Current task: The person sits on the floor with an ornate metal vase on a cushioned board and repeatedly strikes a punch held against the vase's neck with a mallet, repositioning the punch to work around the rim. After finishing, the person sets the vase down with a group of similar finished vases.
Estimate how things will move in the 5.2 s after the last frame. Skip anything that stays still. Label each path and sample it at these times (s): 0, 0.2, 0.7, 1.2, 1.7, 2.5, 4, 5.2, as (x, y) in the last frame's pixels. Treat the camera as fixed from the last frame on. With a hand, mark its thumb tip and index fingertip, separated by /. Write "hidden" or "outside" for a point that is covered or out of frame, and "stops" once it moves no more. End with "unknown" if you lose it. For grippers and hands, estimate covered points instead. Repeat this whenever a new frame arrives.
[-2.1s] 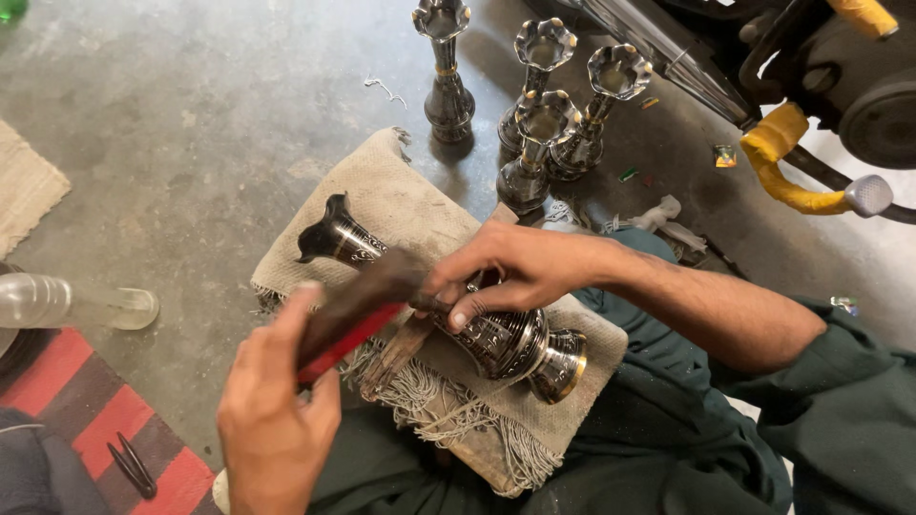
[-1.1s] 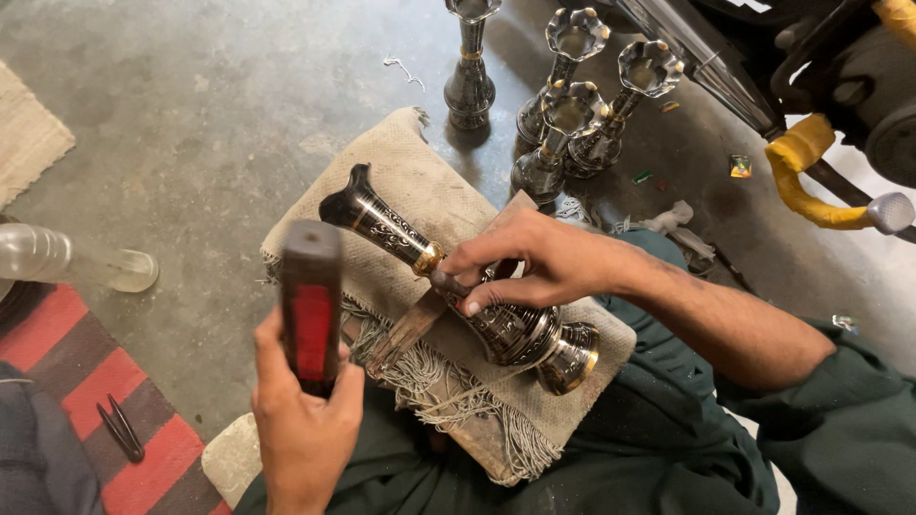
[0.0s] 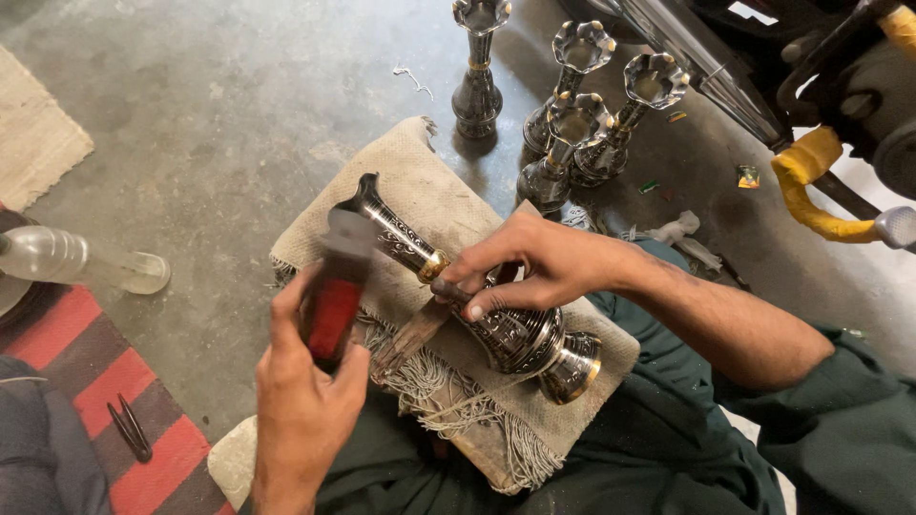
wooden mallet with red stripe: (335, 290) (370, 302) (358, 221) (459, 221) (480, 226) (453, 291) (526, 198) (515, 209)
metal punch with red tip: (451, 292) (467, 292) (482, 230) (511, 227) (536, 233) (584, 186) (576, 205) (590, 204)
left hand: (359, 343)/(325, 265) (378, 335)/(346, 262) (398, 278)/(381, 196) (424, 267)/(412, 182) (454, 271)/(441, 194) (497, 318)/(466, 263) (505, 249)/(498, 157) (478, 257)/(471, 169)
right hand: (475, 316)/(443, 284) (493, 316)/(459, 285) (521, 261)/(486, 239) (540, 248)/(516, 234) (557, 247)/(529, 233) (601, 206)/(568, 200) (600, 219)/(567, 206) (609, 213)/(574, 207)

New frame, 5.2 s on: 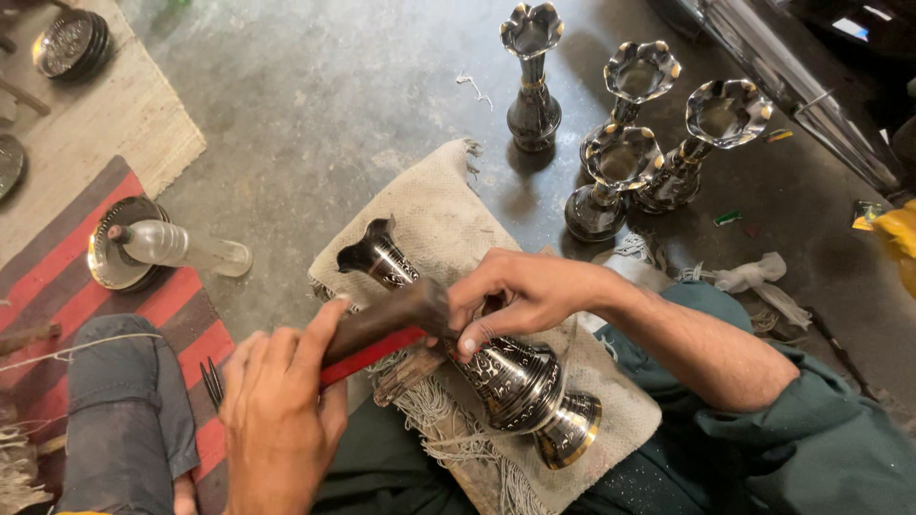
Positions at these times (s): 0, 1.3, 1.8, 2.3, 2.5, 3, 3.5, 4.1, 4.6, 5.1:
wooden mallet with red stripe: (372, 333) (363, 397) (419, 500) outside outside outside (432, 490) (293, 423) (323, 408) (334, 400)
metal punch with red tip: (449, 336) (438, 366) (571, 247) (632, 346) (689, 362) (549, 374) (409, 398) (408, 404) (404, 405) (410, 397)
engraved black metal vase: (471, 348) (471, 348) (471, 348) (480, 337) (480, 328) (454, 353) stops
left hand: (333, 376)/(312, 301) (353, 426)/(318, 370) (422, 489)/(407, 444) (620, 495)/(628, 469) (624, 442)/(626, 422) outside (454, 512)/(431, 463) (325, 450)/(273, 385) (322, 426)/(289, 371) (326, 418)/(305, 365)
right hand: (465, 351)/(435, 336) (458, 384)/(423, 360) (569, 260)/(560, 238) (618, 357)/(616, 310) (677, 373)/(680, 336) (549, 398)/(548, 360) (417, 424)/(400, 386) stops

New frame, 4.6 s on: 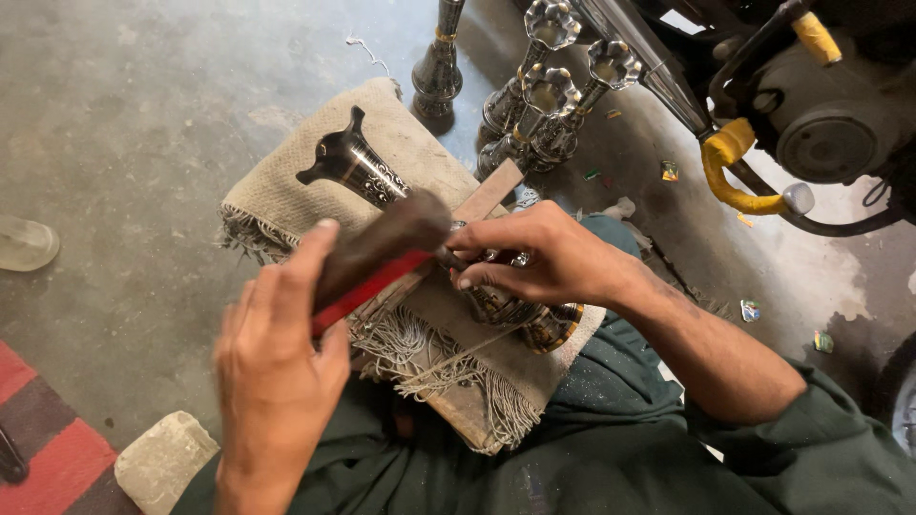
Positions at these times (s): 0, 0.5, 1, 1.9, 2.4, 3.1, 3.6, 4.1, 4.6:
wooden mallet with red stripe: (372, 265) (377, 261) (359, 267) (359, 284) (288, 361) (348, 273) (380, 267) (374, 265) (310, 275)
left hand: (337, 321)/(323, 226) (335, 316)/(337, 223) (349, 312)/(316, 209) (323, 334)/(313, 255) (372, 360)/(313, 327) (360, 323)/(310, 241) (340, 318)/(336, 239) (347, 300)/(325, 225) (342, 307)/(281, 235)

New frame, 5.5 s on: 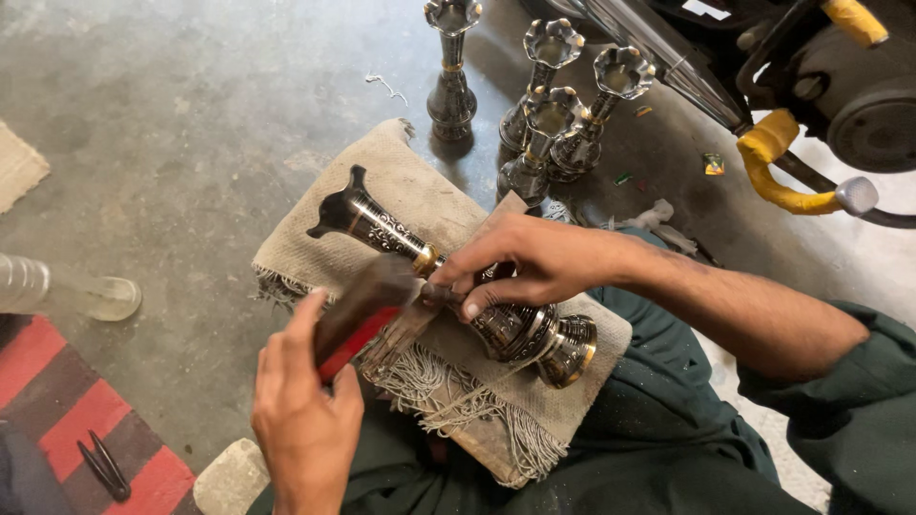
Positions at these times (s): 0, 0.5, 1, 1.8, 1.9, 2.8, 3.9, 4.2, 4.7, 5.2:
wooden mallet with red stripe: (358, 320) (358, 324) (323, 449) (351, 297) (321, 292) (381, 261) (407, 262) (385, 259) (326, 257) (375, 273)
metal punch with red tip: (445, 296) (445, 297) (458, 260) (442, 281) (442, 281) (440, 278) (448, 281) (446, 273) (441, 267) (448, 273)
left hand: (343, 371)/(315, 303) (355, 369)/(326, 293) (405, 399)/(346, 378) (362, 361)/(311, 285) (360, 349)/(294, 273) (340, 320)/(323, 234) (353, 315)/(351, 241) (347, 307)/(335, 236) (348, 304)/(296, 230) (344, 325)/(333, 248)
right hand: (470, 318)/(433, 288) (475, 320)/(437, 290) (476, 288)/(448, 262) (467, 306)/(434, 270) (466, 308)/(433, 272) (466, 301)/(432, 271) (466, 299)/(451, 277) (465, 296)/(449, 277) (466, 292)/(433, 259) (466, 293)/(452, 275)

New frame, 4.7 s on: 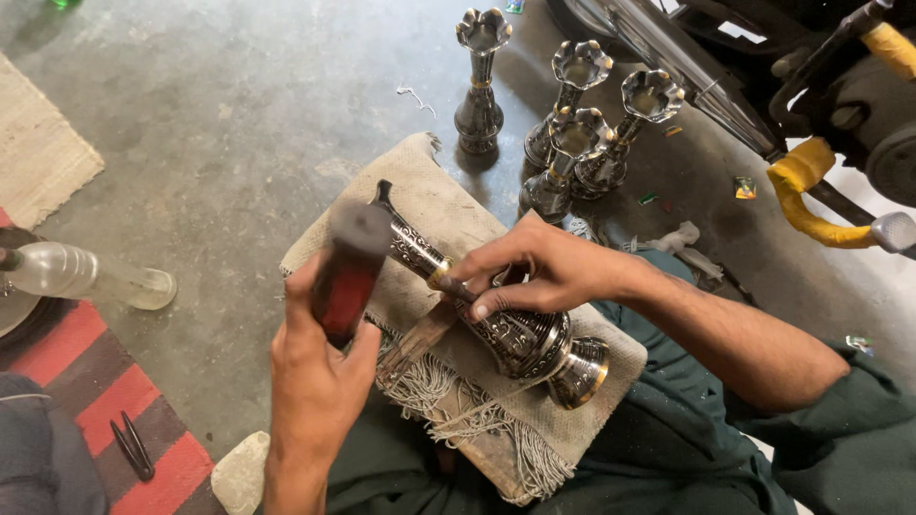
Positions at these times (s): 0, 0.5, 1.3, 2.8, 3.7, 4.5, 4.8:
wooden mallet with red stripe: (348, 275) (396, 291) (328, 365) (387, 257) (388, 255) (450, 459) (476, 508)
metal punch with red tip: (457, 289) (464, 295) (478, 255) (474, 251) (474, 258) (593, 224) (602, 240)
left hand: (367, 320)/(322, 248) (361, 338)/(355, 266) (391, 398)/(348, 358) (351, 307)/(357, 221) (348, 300)/(362, 217) (451, 447)/(426, 415) (581, 421)/(579, 412)
right hand: (479, 315)/(450, 281) (480, 315)/(467, 296) (487, 278)/(466, 250) (485, 278)/(469, 250) (483, 282)/(460, 253) (593, 230)/(580, 212) (605, 251)/(593, 214)

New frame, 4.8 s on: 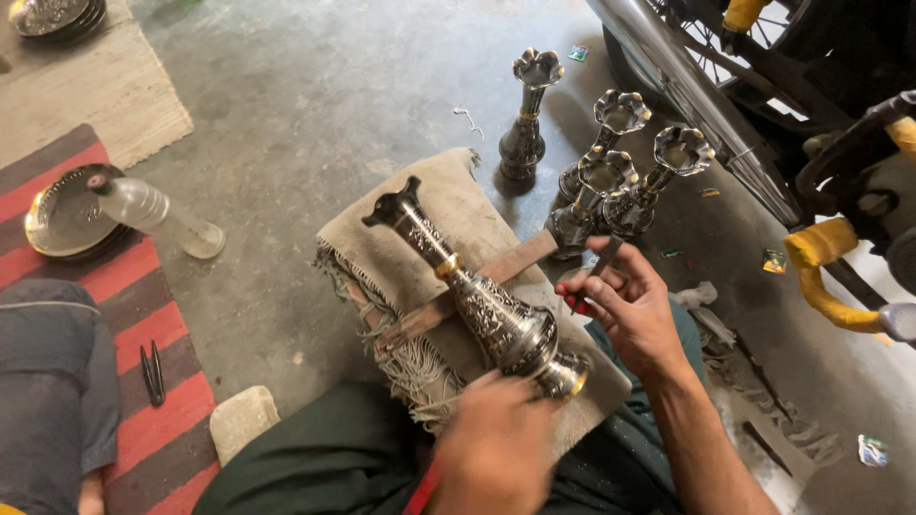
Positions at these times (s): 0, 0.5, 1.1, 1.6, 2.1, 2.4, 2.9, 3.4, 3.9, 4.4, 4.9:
wooden mallet with red stripe: (422, 491) (422, 491) (432, 481) (358, 394) (323, 341) (321, 327) (319, 340) (324, 325) (321, 325) (333, 334) (335, 328)
metal punch with red tip: (595, 273) (709, 317) (476, 293) (455, 310) (452, 325) (447, 317) (452, 318) (448, 315) (444, 312) (446, 321) (439, 319)
engraved black metal vase: (477, 296) (471, 296) (456, 319) stops
left hand: (537, 431)/(536, 422) (597, 381)/(593, 375) (434, 483)/(423, 455) (385, 427)/(353, 370) (339, 350)/(329, 291) (338, 348)/(319, 288) (343, 336)/(326, 288) (342, 335)/(317, 284) (342, 346)/(310, 284) (343, 347)/(319, 291) (341, 344)/(327, 289)
right hand: (595, 283)/(592, 249) (701, 321)/(707, 301) (478, 319)/(468, 283) (462, 330)/(446, 294) (459, 335)/(450, 311) (454, 334)/(448, 314) (457, 333)/(448, 309) (463, 333)/(447, 306) (459, 336)/(443, 310) (453, 336)/(441, 314) (452, 335)/(431, 303)

